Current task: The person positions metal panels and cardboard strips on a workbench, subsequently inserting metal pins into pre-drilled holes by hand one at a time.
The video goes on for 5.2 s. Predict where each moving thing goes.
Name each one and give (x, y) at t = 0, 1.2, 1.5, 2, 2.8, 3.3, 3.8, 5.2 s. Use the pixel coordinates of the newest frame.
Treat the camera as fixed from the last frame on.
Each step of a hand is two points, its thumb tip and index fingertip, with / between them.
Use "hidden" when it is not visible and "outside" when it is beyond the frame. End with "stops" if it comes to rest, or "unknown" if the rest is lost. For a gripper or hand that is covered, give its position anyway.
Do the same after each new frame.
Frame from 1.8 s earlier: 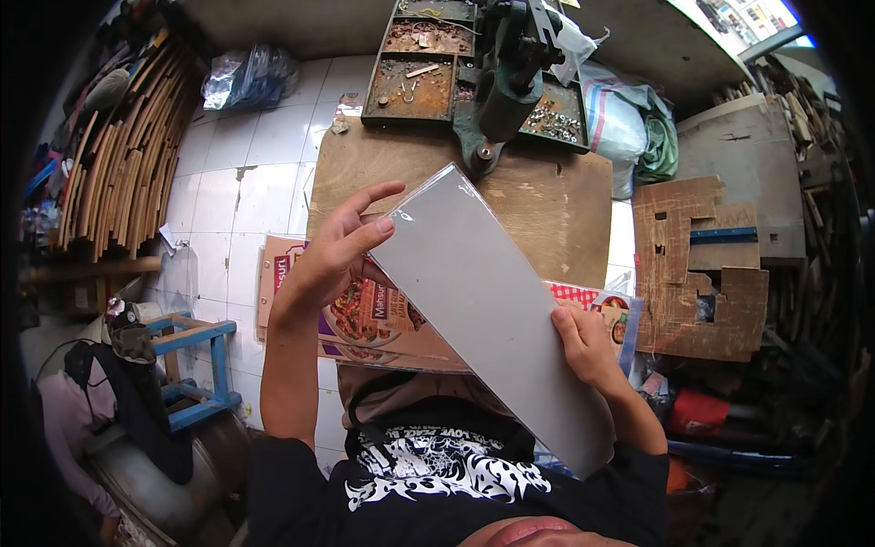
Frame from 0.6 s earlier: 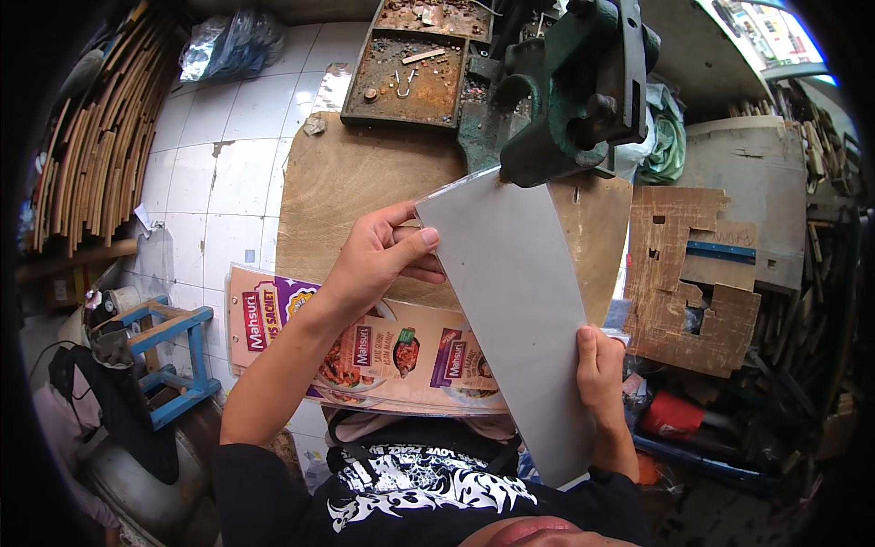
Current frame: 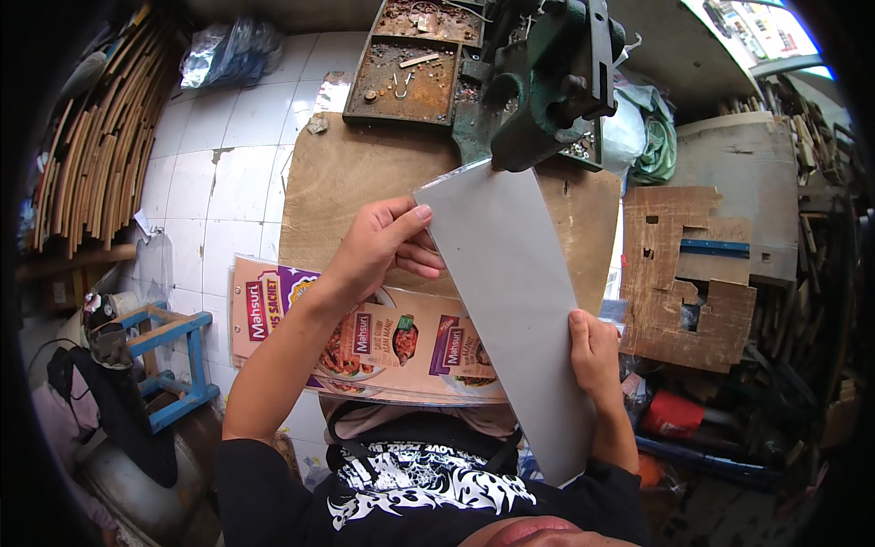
Mahsuri printed panel with grey back: (514, 315) (514, 318) (507, 326) (498, 332) (460, 354) (434, 383) (512, 330) (535, 305)
left hand: (426, 208)/(440, 226) (425, 201)/(435, 218) (421, 217)/(433, 227) (407, 236)/(433, 238) (391, 244)/(404, 253) (379, 259)/(398, 269) (411, 227)/(429, 233) (470, 210)/(480, 199)
right hand: (578, 309)/(576, 336) (575, 308)/(571, 335) (600, 286)/(585, 293) (548, 171)/(538, 175) (487, 171)/(490, 161) (498, 179)/(497, 162) (593, 370)/(570, 292) (570, 288)/(588, 245)

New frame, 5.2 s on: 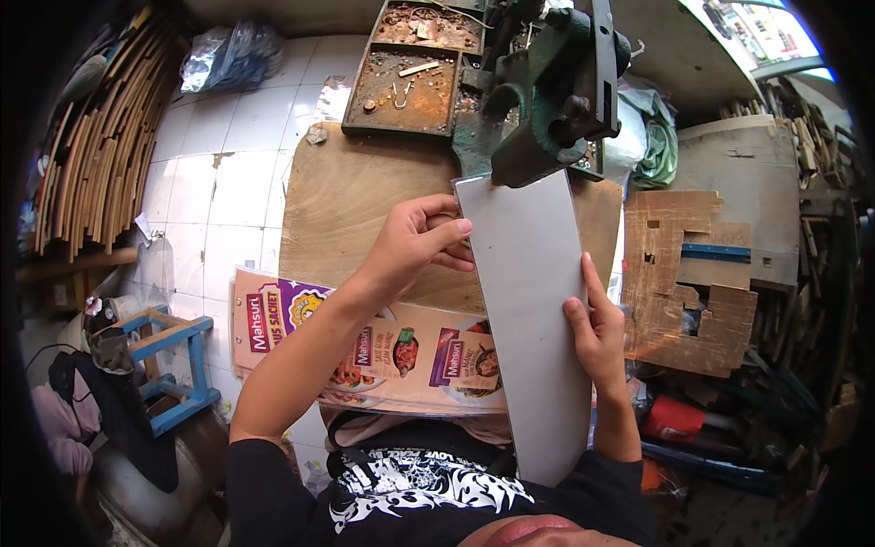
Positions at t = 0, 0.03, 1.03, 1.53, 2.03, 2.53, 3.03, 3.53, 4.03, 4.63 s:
Mahsuri printed panel with grey back: (535, 317) (535, 317) (535, 320) (533, 318) (531, 321) (530, 320) (546, 334) (576, 382) (458, 391) (437, 342)
left hand: (469, 223)/(479, 212) (469, 223)/(479, 212) (464, 219)/(474, 211) (464, 218)/(475, 211) (464, 217)/(474, 211) (463, 217)/(471, 211) (440, 195)/(477, 211) (435, 214)/(511, 215) (245, 271)/(273, 251) (231, 311)/(231, 307)
right hand: (570, 300)/(588, 256) (569, 299)/(589, 255) (569, 299)/(588, 253) (567, 298)/(587, 252) (566, 298)/(585, 254) (565, 299)/(584, 255) (580, 318)/(557, 307) (565, 375)/(521, 419) (543, 351)/(447, 371) (622, 319)/(630, 296)

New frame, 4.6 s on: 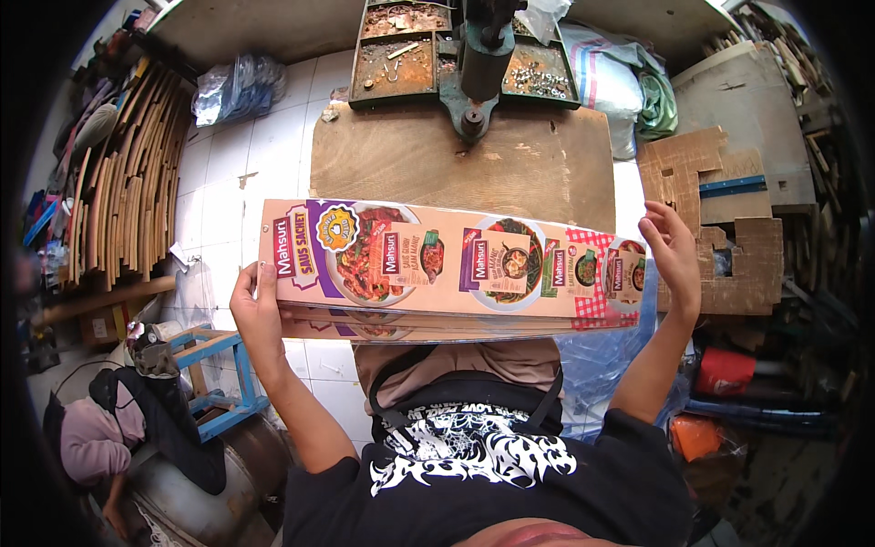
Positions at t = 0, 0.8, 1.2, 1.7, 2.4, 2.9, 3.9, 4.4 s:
Mahsuri printed panel with grey back: (458, 263) (457, 274) (448, 162) (452, 179) (444, 190) (445, 181) (457, 191) (449, 186)
stack of Mahsuri printed panels: (458, 323) (454, 293) (448, 185) (451, 191) (439, 205) (442, 196) (456, 202) (439, 199)
left hand: (269, 267)/(269, 268) (284, 253)/(282, 247) (246, 230)/(223, 201) (241, 249)/(239, 203) (246, 232)/(240, 201) (240, 223)/(241, 202) (301, 143)/(296, 174) (304, 143)/(306, 177)
right hand: (636, 228)/(640, 209) (642, 251)/(637, 242) (694, 192)/(704, 171) (704, 207)/(687, 177) (683, 184)/(678, 172) (690, 182)/(677, 165) (640, 173)/(630, 193) (579, 150)/(597, 132)

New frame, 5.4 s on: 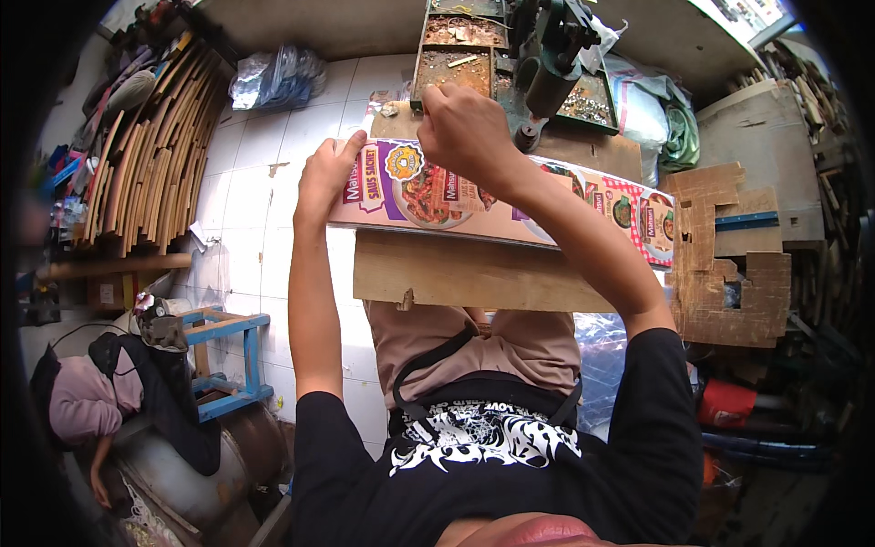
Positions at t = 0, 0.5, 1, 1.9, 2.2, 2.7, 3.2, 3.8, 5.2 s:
Mahsuri printed panel with grey back: (500, 212) (510, 197) (508, 195) (506, 292) (528, 288) (540, 286) (520, 271) (519, 279) (535, 305)
small U-shaped metal pin: hidden hidden hidden hidden (556, 246) (573, 240) hidden hidden (550, 263)
left hand: (363, 134)/(349, 157) (344, 167)/(322, 162) (337, 164)/(321, 161) (425, 221)/(425, 177) (479, 231)/(481, 203) (479, 261)/(504, 213) (477, 239)/(490, 205) (488, 244)/(497, 214) (513, 288)/(520, 250)
right hand: (438, 118)/(445, 113) (679, 223)/(681, 228) (675, 231)/(674, 234) (688, 256)/(689, 253) (562, 251)/(564, 228) (554, 237)/(558, 228) (533, 224)/(536, 222) (556, 234)/(558, 234) (545, 264)/(554, 249)

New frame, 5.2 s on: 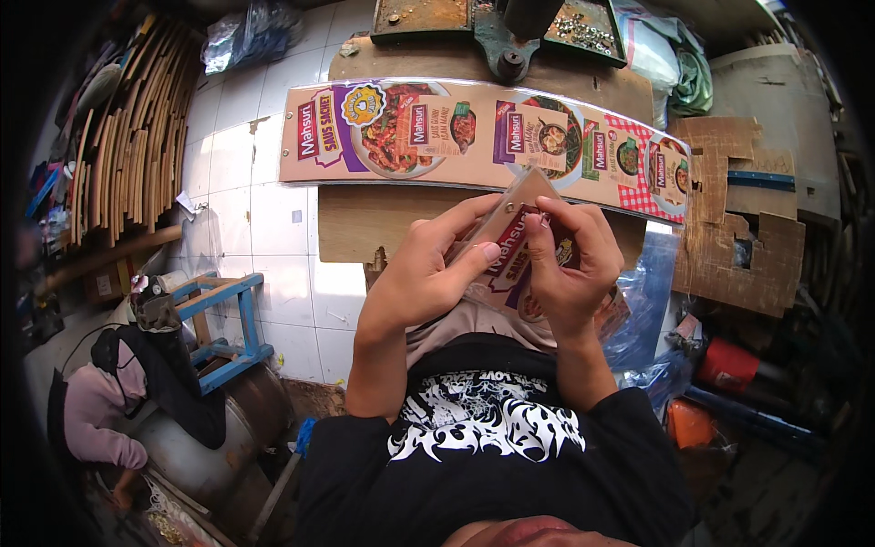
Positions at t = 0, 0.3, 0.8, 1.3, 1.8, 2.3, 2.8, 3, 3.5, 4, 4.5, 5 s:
Mahsuri printed panel with grey back: (522, 267) (516, 272) (515, 278) (515, 279) (512, 286) (512, 278) (510, 283) (510, 283) (519, 282) (539, 274) (572, 262) (530, 243)
small U-shaped metal pin: (539, 219) (539, 223) (536, 234) (539, 234) (532, 245) (527, 246) (544, 241) (544, 240) (550, 232) (556, 227) (561, 223) (567, 218)
left hand: (493, 247)/(503, 200) (494, 255)/(505, 206) (499, 265)/(506, 215) (499, 266)/(506, 216) (494, 266)/(502, 216) (496, 269)/(502, 218) (493, 265)/(501, 220) (492, 264)/(498, 221) (494, 260)/(495, 223) (493, 255)/(491, 209) (418, 216)/(432, 195) (495, 241)/(485, 202)
right hand: (533, 218)/(545, 201) (529, 222)/(541, 205) (529, 233)/(538, 217) (532, 234)/(539, 218) (525, 240)/(532, 225) (526, 243)/(529, 227) (528, 238)/(538, 223) (530, 237)/(541, 222) (528, 232)/(542, 215) (559, 217)/(565, 210) (611, 208)/(613, 202) (565, 212)/(578, 205)

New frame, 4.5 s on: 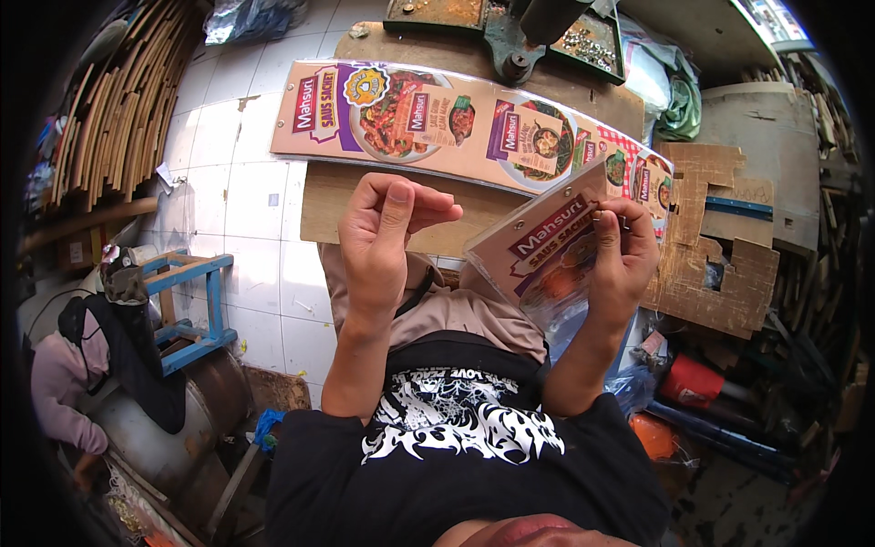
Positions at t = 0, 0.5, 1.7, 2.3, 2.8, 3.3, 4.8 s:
Mahsuri printed panel with grey back: (554, 260) (517, 235) (517, 228) (514, 222) (513, 221) (509, 217) (495, 236)
small U-shaped metal pin: (549, 219) (556, 214) (527, 227) (523, 227) (516, 232) (526, 231) hidden
left hand: (410, 197)/(424, 180) (482, 231)/(475, 192) (489, 247)/(482, 202) (484, 240)/(480, 201) (483, 240)/(479, 206) (477, 241)/(472, 205) (439, 194)/(416, 181)
right hand: (596, 211)/(598, 205) (553, 208)/(567, 203) (512, 216)/(524, 203) (508, 214)/(518, 207) (507, 227)/(516, 221) (508, 223)/(518, 215) (503, 216)/(512, 205)

